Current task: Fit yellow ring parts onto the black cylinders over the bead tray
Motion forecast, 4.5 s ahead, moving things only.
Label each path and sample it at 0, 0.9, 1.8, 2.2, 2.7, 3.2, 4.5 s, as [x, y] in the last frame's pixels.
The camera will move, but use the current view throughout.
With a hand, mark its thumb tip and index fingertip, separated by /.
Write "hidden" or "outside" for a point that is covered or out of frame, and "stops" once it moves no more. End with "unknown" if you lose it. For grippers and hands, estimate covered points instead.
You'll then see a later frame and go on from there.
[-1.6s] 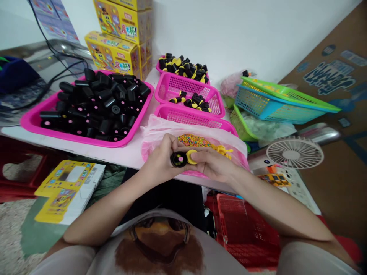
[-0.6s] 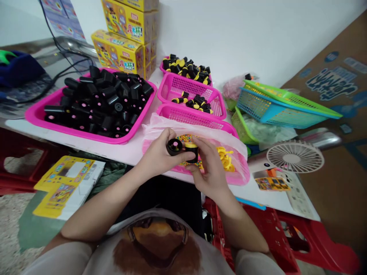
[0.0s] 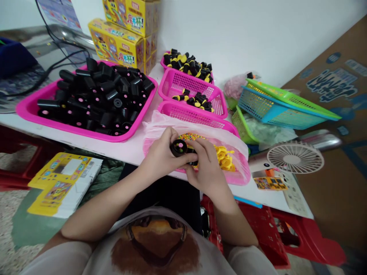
black cylinder: [179, 147] [177, 150] [192, 158] [192, 172] [197, 187] [198, 187] [201, 204]
yellow ring cap: hidden hidden [211, 154] [197, 169] [199, 179] [199, 179] [208, 209]
left hand: [196, 156]/[170, 143] [197, 158]/[182, 150] [206, 174]/[187, 157] [205, 183]/[191, 172] [200, 171]/[194, 172] [196, 168]/[199, 170] [210, 219]/[208, 210]
right hand: [189, 160]/[185, 142] [215, 119]/[214, 110] [214, 157]/[212, 147] [201, 179]/[203, 176] [189, 197]/[204, 178] [199, 189]/[202, 175] [214, 220]/[199, 174]

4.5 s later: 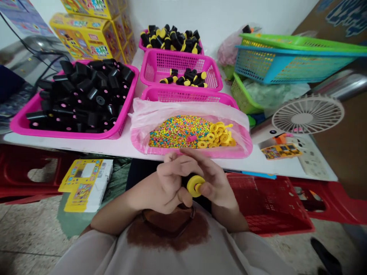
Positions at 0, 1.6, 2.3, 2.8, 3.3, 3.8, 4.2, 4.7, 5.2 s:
black cylinder: [189, 182] [186, 171] hidden hidden hidden hidden hidden hidden hidden
yellow ring cap: [196, 186] [188, 159] hidden hidden hidden hidden hidden hidden hidden
right hand: [200, 195]/[185, 154] [180, 180]/[190, 156] [192, 174]/[205, 165] [205, 176]/[207, 169] [199, 180]/[193, 179] [198, 185]/[187, 186] [194, 186]/[183, 189] [193, 188]/[184, 190] [193, 191]/[184, 196]

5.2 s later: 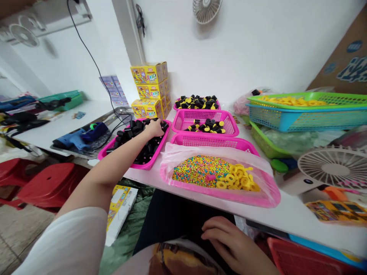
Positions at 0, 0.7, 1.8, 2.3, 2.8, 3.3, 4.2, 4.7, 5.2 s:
black cylinder: hidden hidden [210, 193] [188, 163] [185, 158] [187, 161] stops
black cylinder: hidden hidden [198, 182] [175, 159] [174, 155] [176, 157] [180, 157] stops
black cylinder: hidden hidden [194, 195] [177, 172] [176, 166] [178, 168] [182, 166] stops
small pink scoop: [210, 178] [210, 178] [210, 178] [210, 178] [215, 167] [207, 163] [188, 153] [187, 154] [205, 172]
left hand: [164, 130]/[161, 125] [164, 129]/[161, 124] [209, 200]/[203, 168] [194, 173]/[186, 156] [189, 166]/[180, 153] [190, 169]/[183, 155] stops
right hand: [212, 238]/[201, 241] [207, 236]/[197, 241] [195, 186]/[198, 173] [210, 166]/[207, 155] [216, 167]/[210, 170] [206, 180]/[192, 181] [200, 154]/[185, 154] [205, 154]/[184, 159] [210, 171]/[203, 177]

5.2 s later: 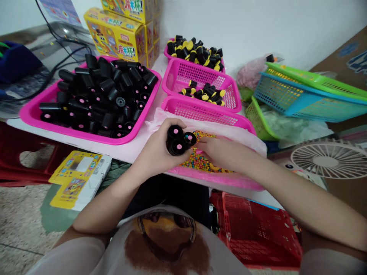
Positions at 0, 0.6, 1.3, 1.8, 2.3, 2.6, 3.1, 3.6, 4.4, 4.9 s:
black cylinder: [189, 140] [189, 140] [194, 149] [194, 149] [186, 139] [187, 139] [186, 139] [186, 138] [186, 137] [188, 141]
black cylinder: [175, 133] [174, 133] [182, 139] [181, 139] [172, 133] [173, 133] [172, 132] [172, 130] [172, 131] [174, 135]
small pink scoop: [199, 151] [197, 146] [193, 135] [191, 138] [193, 144] [194, 146] [195, 150] [184, 133] [193, 149] [193, 149]
left hand: [187, 149]/[184, 129] [187, 151]/[184, 131] [190, 159]/[192, 139] [190, 160]/[190, 141] [186, 150]/[182, 132] [186, 149]/[182, 132] [188, 149]/[181, 132] [187, 147]/[182, 129] [189, 148]/[181, 132] [190, 151]/[184, 134]
right hand: [204, 150]/[195, 155] [189, 159]/[181, 159] [196, 137]/[182, 134] [207, 130]/[182, 142] [198, 151]/[192, 157] [180, 152]/[172, 157] [189, 157]/[183, 154] [196, 132]/[177, 130] [216, 163]/[216, 163] [216, 167]/[209, 166]

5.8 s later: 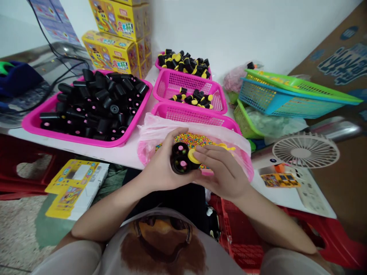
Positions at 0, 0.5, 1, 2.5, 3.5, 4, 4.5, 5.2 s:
black cylinder: [193, 160] [194, 161] [197, 168] [200, 165] [198, 168] [195, 167] [198, 172] [214, 94]
black cylinder: [180, 150] [181, 150] [185, 153] [185, 152] [181, 154] [178, 155] [180, 159] [183, 146]
black cylinder: [182, 163] [179, 163] [184, 169] [185, 166] [179, 170] [176, 168] [178, 179] [172, 155]
yellow ring cap: [194, 156] [196, 156] [198, 164] [202, 158] [201, 162] [197, 162] [200, 169] [217, 88]
left hand: [196, 170]/[187, 131] [201, 173]/[192, 130] [204, 179]/[198, 134] [203, 177]/[197, 132] [203, 182]/[193, 131] [200, 179]/[189, 133] [201, 182]/[195, 133] [191, 156]/[186, 143]
right hand: [192, 172]/[192, 151] [190, 174]/[192, 151] [195, 177]/[189, 162] [217, 161]/[206, 157] [192, 181]/[200, 157] [188, 180]/[200, 158] [200, 172]/[196, 148] [221, 87]/[220, 84]

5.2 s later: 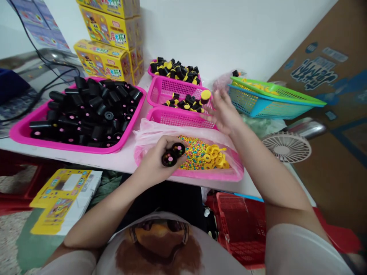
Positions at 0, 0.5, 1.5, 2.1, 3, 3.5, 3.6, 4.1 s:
black cylinder: [178, 150] [183, 158] [191, 172] [189, 173] [192, 175] [191, 168] [191, 167] [199, 104]
black cylinder: [169, 159] [170, 164] [175, 176] [175, 176] [176, 177] [181, 175] [182, 174] [166, 154]
yellow ring cap: hidden hidden [194, 167] [191, 169] [195, 171] [193, 165] [193, 164] [201, 99]
left hand: [186, 159]/[181, 147] [189, 166]/[184, 153] [202, 183]/[184, 150] [199, 183]/[186, 149] [205, 183]/[185, 155] [199, 179]/[195, 162] [197, 178]/[193, 160] [188, 158]/[179, 149]
right hand: [210, 95]/[208, 92] [206, 161]/[205, 165] [207, 177]/[198, 172] [184, 187]/[185, 167] [194, 185]/[200, 168] [192, 167]/[186, 141] [191, 164]/[181, 145] [202, 102]/[199, 97]

